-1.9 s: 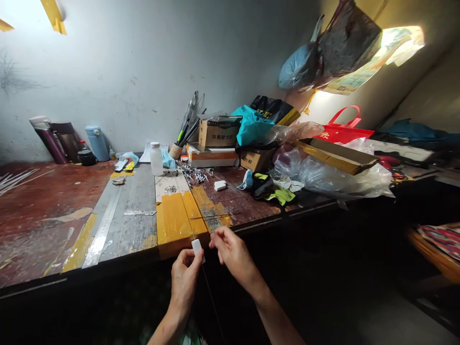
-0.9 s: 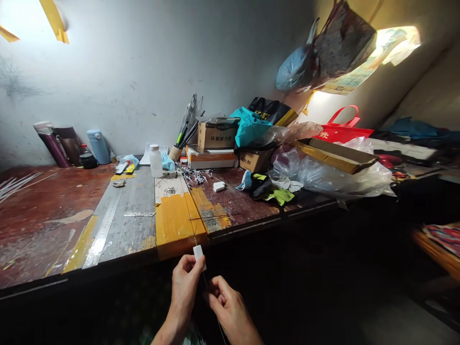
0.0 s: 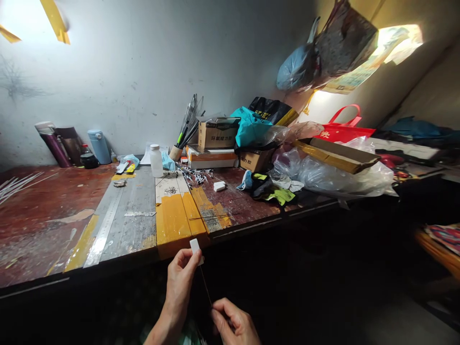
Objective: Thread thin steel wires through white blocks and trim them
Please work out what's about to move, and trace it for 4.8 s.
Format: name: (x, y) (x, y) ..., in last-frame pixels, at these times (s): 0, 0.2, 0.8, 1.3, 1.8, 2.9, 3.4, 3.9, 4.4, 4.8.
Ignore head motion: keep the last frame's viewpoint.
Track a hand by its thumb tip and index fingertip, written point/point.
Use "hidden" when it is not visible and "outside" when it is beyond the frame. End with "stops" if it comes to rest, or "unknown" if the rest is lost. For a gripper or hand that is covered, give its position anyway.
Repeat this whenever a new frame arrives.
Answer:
white rectangular block: (195, 247) (200, 249) (195, 251) (198, 248) (188, 239) (171, 255) (171, 255) (173, 256) (139, 262) (72, 295)
thin steel wire: (202, 273) (203, 265) (199, 265) (203, 271) (160, 281) (178, 234) (179, 233) (181, 232) (151, 235) (81, 269)
left hand: (201, 251)/(200, 257) (204, 251)/(203, 257) (203, 252)/(200, 259) (203, 251)/(203, 256) (186, 244)/(187, 250) (172, 259)/(175, 265) (173, 257)/(176, 263) (176, 258)/(176, 267) (140, 266)/(143, 272) (76, 290)/(75, 311)
right hand: (211, 306)/(210, 322) (210, 295)/(207, 309) (203, 284)/(205, 294) (213, 299)/(212, 318) (239, 241)/(225, 225) (180, 209)/(184, 212) (181, 208)/(186, 210) (182, 208)/(190, 211) (162, 206)/(168, 210) (116, 237)/(112, 237)

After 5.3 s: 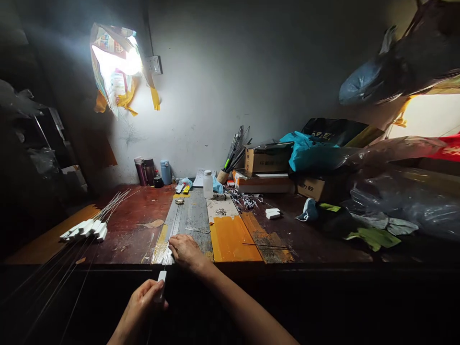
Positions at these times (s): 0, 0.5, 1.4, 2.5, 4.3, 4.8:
white rectangular block: (161, 281) (165, 267) (261, 316) (255, 300) hidden hidden
thin steel wire: (166, 257) (168, 257) (239, 299) (237, 275) (163, 257) (166, 261)
left hand: (165, 277)/(161, 296) (168, 271)/(167, 281) (196, 249)/(195, 260) (212, 229)/(210, 232) (167, 234)/(168, 233) (172, 237)/(175, 237)
right hand: (171, 246)/(168, 246) (173, 250)/(168, 249) outside/(283, 336) (281, 340)/(276, 342) (215, 203)/(216, 206) (213, 201)/(213, 203)

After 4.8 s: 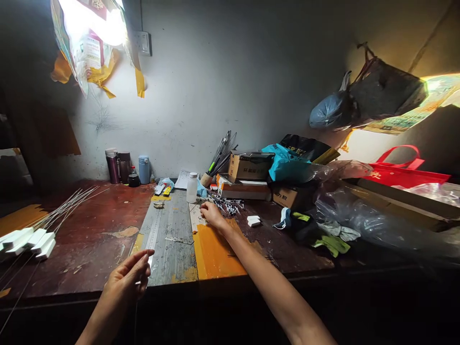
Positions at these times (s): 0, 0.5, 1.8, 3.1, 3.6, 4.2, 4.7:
white rectangular block: hidden hidden hidden hidden outside (182, 297) (135, 292)
thin steel wire: (139, 287) (160, 292) (171, 281) (198, 274) (233, 295) (197, 238) (146, 264)
left hand: (150, 255)/(153, 252) (173, 257)/(176, 255) (178, 259)/(180, 261) (198, 264)/(201, 263) (219, 308)/(214, 275) (184, 307)/(184, 302) (133, 300)/(135, 288)
right hand: (198, 207)/(197, 208) (198, 215)/(198, 214) (186, 233)/(185, 236) (193, 236)/(195, 238) (214, 224)/(218, 225) (200, 217)/(199, 219) unknown

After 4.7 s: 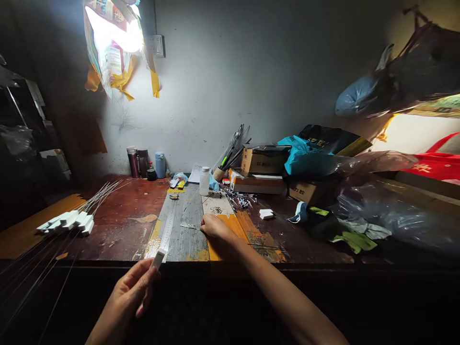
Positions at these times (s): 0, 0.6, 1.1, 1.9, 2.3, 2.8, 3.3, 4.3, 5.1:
white rectangular block: (157, 262) (159, 301) (169, 301) (172, 301) (174, 303) (176, 299) (175, 302) (173, 297) (150, 285)
thin steel wire: (165, 241) (178, 268) (184, 276) (189, 268) (193, 269) (195, 268) (195, 267) (192, 262) (160, 262)
flat steel knife blade: (194, 229) (199, 232) (184, 262) (179, 272) (181, 271) (187, 267) (181, 275) (172, 280) (193, 222)
left hand: (157, 266)/(157, 260) (158, 310)/(163, 297) (167, 307)/(172, 296) (171, 306)/(175, 298) (173, 308)/(178, 299) (167, 318)/(168, 322) (168, 316)/(171, 313) (168, 312)/(169, 304) (144, 295)/(150, 281)

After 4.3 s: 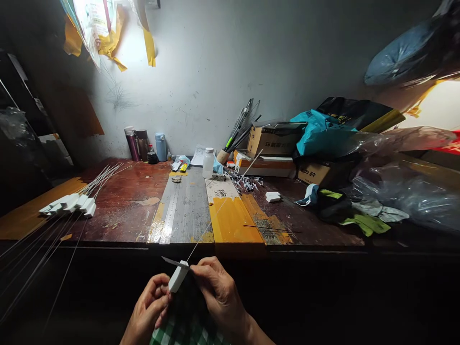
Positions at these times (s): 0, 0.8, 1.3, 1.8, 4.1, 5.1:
white rectangular block: (178, 277) (155, 266) (168, 274) (184, 283) hidden (161, 251)
thin steel wire: (197, 244) (164, 244) (182, 248) (201, 253) (163, 235) (165, 234)
flat steel knife blade: (176, 263) (198, 205) stops
left hand: (174, 291)/(175, 282) (148, 276)/(155, 262) unknown
right hand: (198, 277)/(188, 274) (206, 206)/(202, 208) (270, 226)/(263, 222) (251, 268)/(237, 260) (174, 216)/(172, 212) (166, 218)/(165, 213)

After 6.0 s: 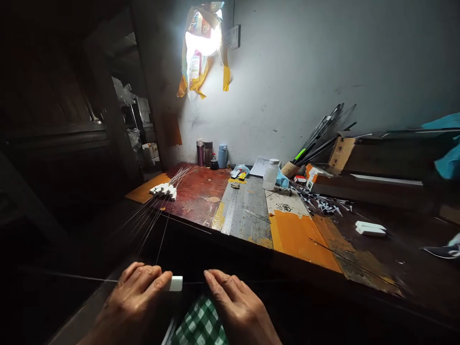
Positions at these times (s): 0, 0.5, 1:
white rectangular block: (172, 284) (151, 292) (132, 300)
thin steel wire: (169, 283) (135, 278) (107, 274)

